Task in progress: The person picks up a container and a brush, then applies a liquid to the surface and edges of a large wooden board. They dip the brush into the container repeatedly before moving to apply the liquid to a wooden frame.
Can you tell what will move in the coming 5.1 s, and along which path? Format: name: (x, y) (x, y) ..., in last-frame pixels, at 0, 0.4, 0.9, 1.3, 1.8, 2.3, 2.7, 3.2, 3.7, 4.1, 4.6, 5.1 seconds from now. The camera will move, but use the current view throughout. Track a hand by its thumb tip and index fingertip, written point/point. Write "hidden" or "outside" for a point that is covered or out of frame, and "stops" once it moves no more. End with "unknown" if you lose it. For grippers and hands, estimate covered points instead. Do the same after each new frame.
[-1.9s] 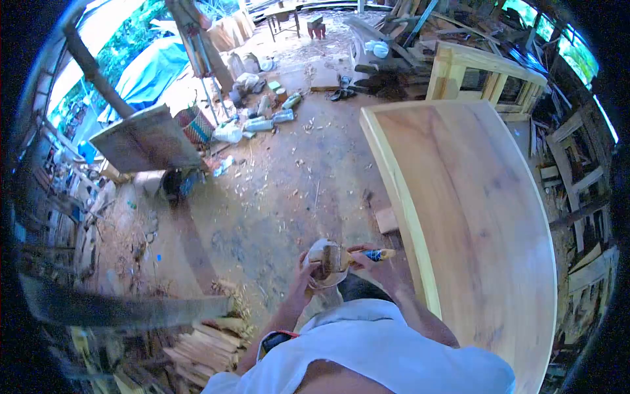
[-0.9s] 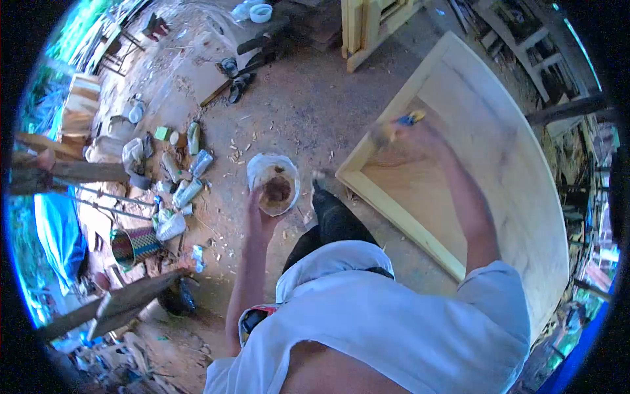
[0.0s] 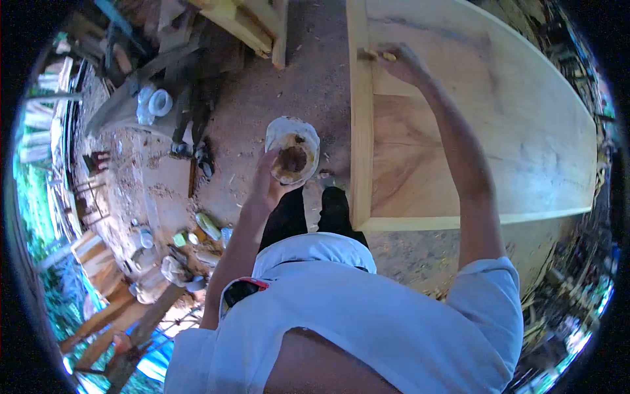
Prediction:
white plastic container: (292, 152) (278, 110) (246, 74) (263, 59) (269, 14) outside (239, 19) (223, 36) (236, 57) (258, 77) (271, 86) (275, 80)
paintbrush with yellow and blue handle: (377, 55) (384, 163) (367, 34) (376, 107) outside outside (338, 14) (350, 61) (339, 129) (310, 114) (300, 210) (291, 124)
left hand: (275, 150)/(281, 142) (263, 102)/(276, 104) (231, 67)/(239, 67) (247, 51)/(255, 56) (254, 6)/(265, 13) outside/(262, 1) (224, 15)/(235, 21) (210, 31)/(219, 34) (221, 50)/(232, 53) (244, 66)/(259, 71) (268, 73)/(278, 81) (277, 69)/(285, 79)
right hand: (378, 66)/(373, 61) (391, 173)/(380, 153) (363, 38)/(361, 33) (380, 108)/(371, 100) outside outside (334, 18)/(334, 19) (346, 63)/(350, 66) (332, 132)/(335, 127) (308, 121)/(309, 104) (299, 200)/(308, 206) (286, 126)/(297, 132)

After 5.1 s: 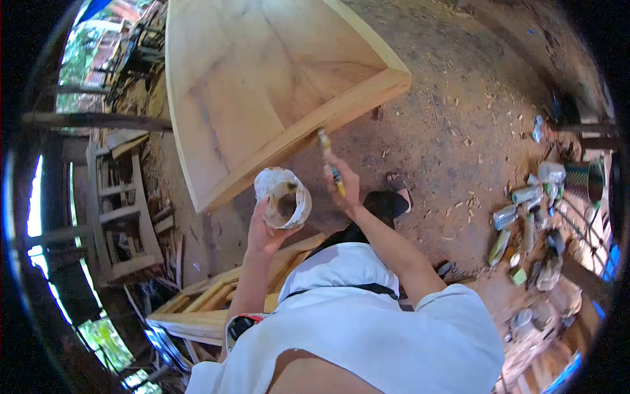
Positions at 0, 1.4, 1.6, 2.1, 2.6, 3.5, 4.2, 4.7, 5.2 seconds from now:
white plastic container: (282, 198) (272, 212) (269, 212) (268, 210) (264, 212) (244, 227) (227, 249) (203, 236) (188, 227)
paintbrush with yellow and blue handle: (332, 163) (407, 123) (359, 147) (392, 118) (294, 155) (194, 188) (182, 176) (196, 172) (192, 133)
left hand: (265, 196)/(281, 189) (255, 214)/(271, 206) (251, 217)/(267, 209) (250, 217)/(268, 205) (247, 222)/(263, 211) (236, 244)/(249, 233) (221, 263)/(232, 251) (197, 246)/(207, 237) (180, 237)/(193, 231)
right hand: (335, 166)/(337, 153) (396, 142)/(401, 133) (353, 154)/(355, 140) (392, 128)/(389, 109) (296, 158)/(288, 146) (197, 187)/(196, 193) (177, 184)/(182, 177) (196, 182)/(196, 175) (191, 144)/(192, 136)

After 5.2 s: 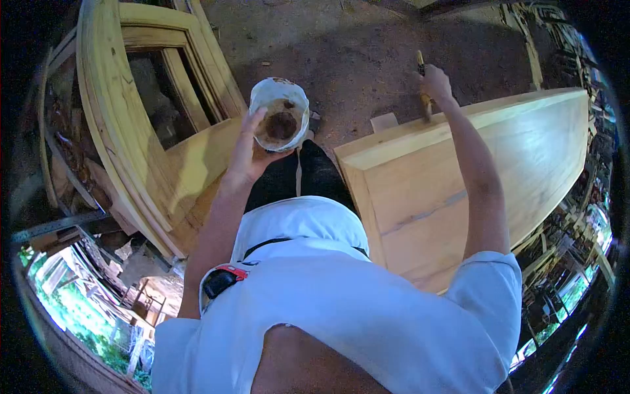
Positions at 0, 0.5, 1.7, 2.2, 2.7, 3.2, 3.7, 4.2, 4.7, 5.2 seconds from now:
white plastic container: (280, 115) (275, 63) (345, 1) (410, 5) (432, 15) (432, 2) outside (475, 3) (500, 20) (509, 34)
paintbrush with yellow and blue handle: (424, 87) (334, 114) (467, 122) (493, 119) (439, 114) (489, 86) (451, 106) (493, 102) (530, 108) (532, 123)
left hand: (260, 110)/(269, 107) (257, 52)/(264, 56) outside outside/(403, 0) outside/(425, 10) outside outside outside/(468, 1) (505, 10)/(491, 12) (514, 24)/(502, 26)
right hand: (410, 76)/(420, 78) (325, 107)/(336, 106) (462, 116)/(464, 115) (491, 111)/(490, 112) (437, 113)/(443, 116) (485, 82)/(489, 88) (449, 100)/(451, 103) (495, 103)/(495, 104) (528, 99)/(528, 105) (529, 119)/(528, 115)

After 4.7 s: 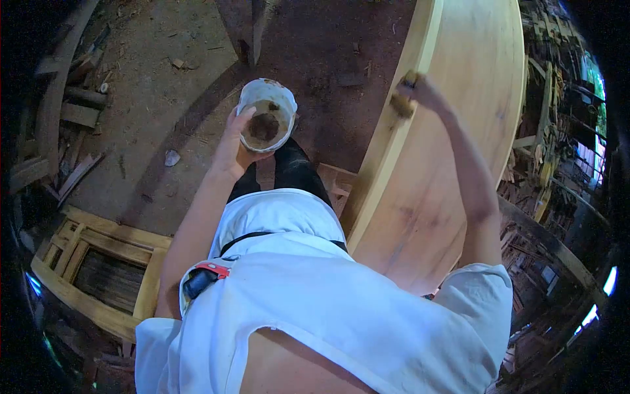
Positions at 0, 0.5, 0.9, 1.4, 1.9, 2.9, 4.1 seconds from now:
white plastic container: (267, 116) (293, 99) (298, 95) (302, 96) (307, 93) (302, 94) (296, 90)
paintbrush with yellow and blue handle: (406, 93) (410, 156) (430, 49) (374, 113) (408, 36) (406, 15) (405, 38)
left hand: (251, 109)/(252, 107) (278, 91)/(279, 89) (284, 89)/(280, 87) (286, 92)/(279, 91) (294, 88)/(282, 90) (292, 88)/(275, 87) (287, 83)/(279, 78)
right hand: (395, 87)/(402, 87) (403, 159)/(399, 153) (422, 54)/(419, 50) (374, 112)/(378, 110) (397, 31)/(407, 27) (400, 16)/(403, 13) (397, 35)/(398, 29)

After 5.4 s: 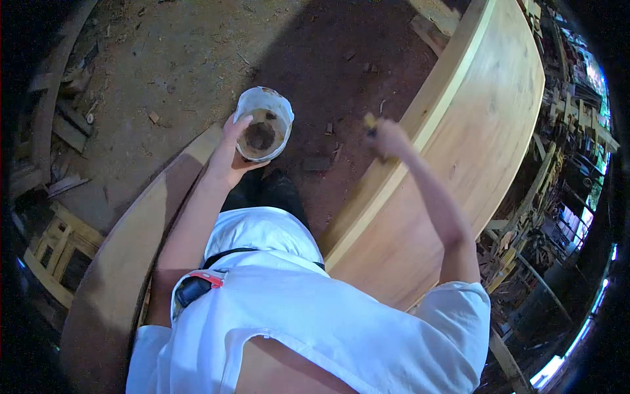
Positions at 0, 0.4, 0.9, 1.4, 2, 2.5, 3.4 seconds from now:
white plastic container: (263, 124) (263, 125) (256, 167) (219, 241) (151, 335) (174, 342) (218, 374)
paintbrush with yellow and blue handle: (379, 138) (405, 91) (359, 191) (238, 304) (145, 343) (165, 366) outside
left hand: (247, 118)/(248, 115) (247, 119)/(249, 116) (248, 166)/(233, 145) (203, 245)/(192, 220) (148, 342)/(142, 330) (178, 345)/(185, 346) (222, 379)/(226, 371)
right hand: (364, 141)/(379, 133) (410, 89)/(410, 89) (344, 191)/(344, 183) (231, 309)/(225, 301) (148, 345)/(144, 341) (167, 369)/(167, 365) outside/(202, 393)

